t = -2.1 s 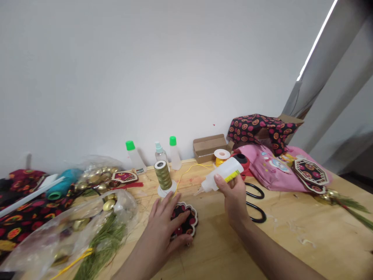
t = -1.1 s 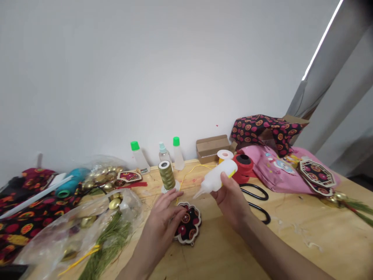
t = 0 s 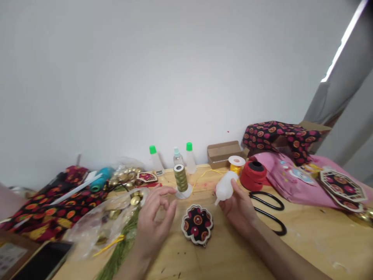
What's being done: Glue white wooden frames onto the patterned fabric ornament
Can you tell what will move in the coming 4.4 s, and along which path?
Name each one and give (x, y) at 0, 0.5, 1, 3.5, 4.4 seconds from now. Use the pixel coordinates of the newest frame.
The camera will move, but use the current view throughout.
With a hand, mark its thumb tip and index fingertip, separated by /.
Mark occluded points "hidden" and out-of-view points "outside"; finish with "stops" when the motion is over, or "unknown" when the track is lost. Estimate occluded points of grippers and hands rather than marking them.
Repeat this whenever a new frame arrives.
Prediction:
left hand: (172, 201)/(168, 213) (116, 223)/(114, 231) (126, 217)/(123, 228) unknown

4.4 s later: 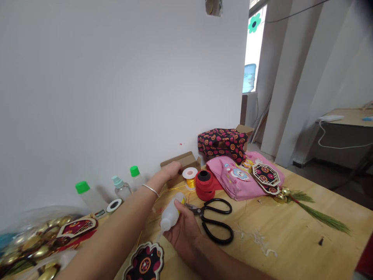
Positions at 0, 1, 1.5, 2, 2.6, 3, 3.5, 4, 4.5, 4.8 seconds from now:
white glue bottle with yellow label: (172, 213) (172, 213) (173, 215) (173, 215) (172, 217) (166, 217) (140, 218) (145, 231) (145, 233) (142, 236)
small white wooden frame piece: hidden hidden hidden hidden (164, 174) (107, 263) (112, 269) (116, 265) (110, 275) (113, 272)
left hand: (184, 177)/(184, 174) (177, 181)/(177, 177) unknown
right hand: (175, 199)/(169, 202) (175, 200)/(170, 204) (175, 201)/(171, 205) (174, 202)/(171, 206) (173, 203)/(171, 206) (159, 221)/(166, 208) (127, 234)/(142, 206) (132, 245)/(144, 224) (131, 251)/(143, 237) (128, 254)/(138, 240)

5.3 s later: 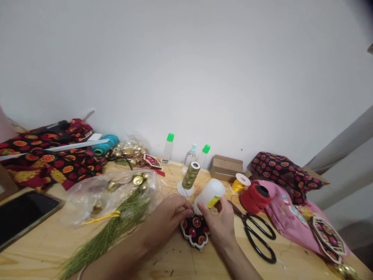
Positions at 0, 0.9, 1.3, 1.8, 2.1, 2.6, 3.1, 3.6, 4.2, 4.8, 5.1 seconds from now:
white glue bottle with yellow label: (210, 197) (211, 197) (212, 196) (212, 196) (220, 195) (229, 193) (230, 193) (230, 193) (241, 191) (231, 209) (223, 210)
left hand: (191, 210)/(192, 216) (192, 226)/(193, 233) (192, 225)/(194, 231) (192, 226)/(193, 233) (191, 226)/(192, 232) (194, 212)/(198, 213) (192, 208)/(198, 207) (189, 224)/(196, 213) (189, 213)/(196, 208) (194, 260)/(197, 202) (196, 251)/(204, 206)
right hand: (198, 203)/(202, 194) (201, 203)/(205, 196) (200, 203)/(206, 197) (202, 204)/(206, 198) (210, 198)/(215, 194) (223, 191)/(227, 191) (225, 191)/(228, 191) (225, 191)/(227, 191) (237, 190)/(236, 187) (219, 213)/(224, 207) (211, 218)/(218, 213)

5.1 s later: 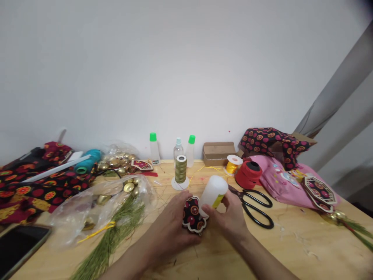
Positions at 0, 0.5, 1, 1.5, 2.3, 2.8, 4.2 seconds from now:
white glue bottle with yellow label: (213, 195) (212, 195) (212, 195) (212, 196) (225, 185) (230, 189) (219, 196)
flower-shaped patterned fabric ornament: (195, 215) (194, 215) (194, 214) (194, 214) (194, 214) (213, 198) (213, 198)
left hand: (195, 238)/(196, 195) (196, 239)/(197, 200) (197, 231)/(198, 197) (198, 232)/(199, 199) (196, 234)/(195, 197) (217, 157)/(210, 161) unknown
right hand: (202, 205)/(209, 199) (201, 204)/(208, 199) (201, 204)/(208, 199) (201, 203)/(208, 199) (218, 186)/(222, 182) (238, 177)/(222, 178) (223, 182)/(211, 186)

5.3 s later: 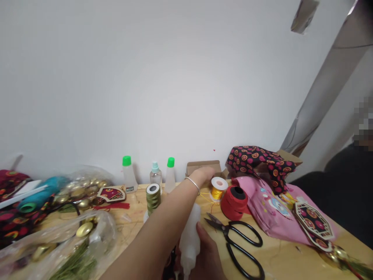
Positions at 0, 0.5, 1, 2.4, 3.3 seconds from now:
white glue bottle with yellow label: (190, 239) (188, 237) (189, 229) (200, 233) (210, 224)
small brown cardboard box: (204, 172) (204, 172) (204, 172) (203, 180) (202, 181)
left hand: (216, 182)/(215, 178) (212, 184)/(212, 181) (208, 186)/(208, 182) (201, 173)/(205, 172) (172, 265)/(176, 268)
right hand: (195, 220)/(180, 226) (197, 218)/(180, 223) (196, 217)/(181, 224) (204, 217)/(194, 219) (214, 212)/(202, 211)

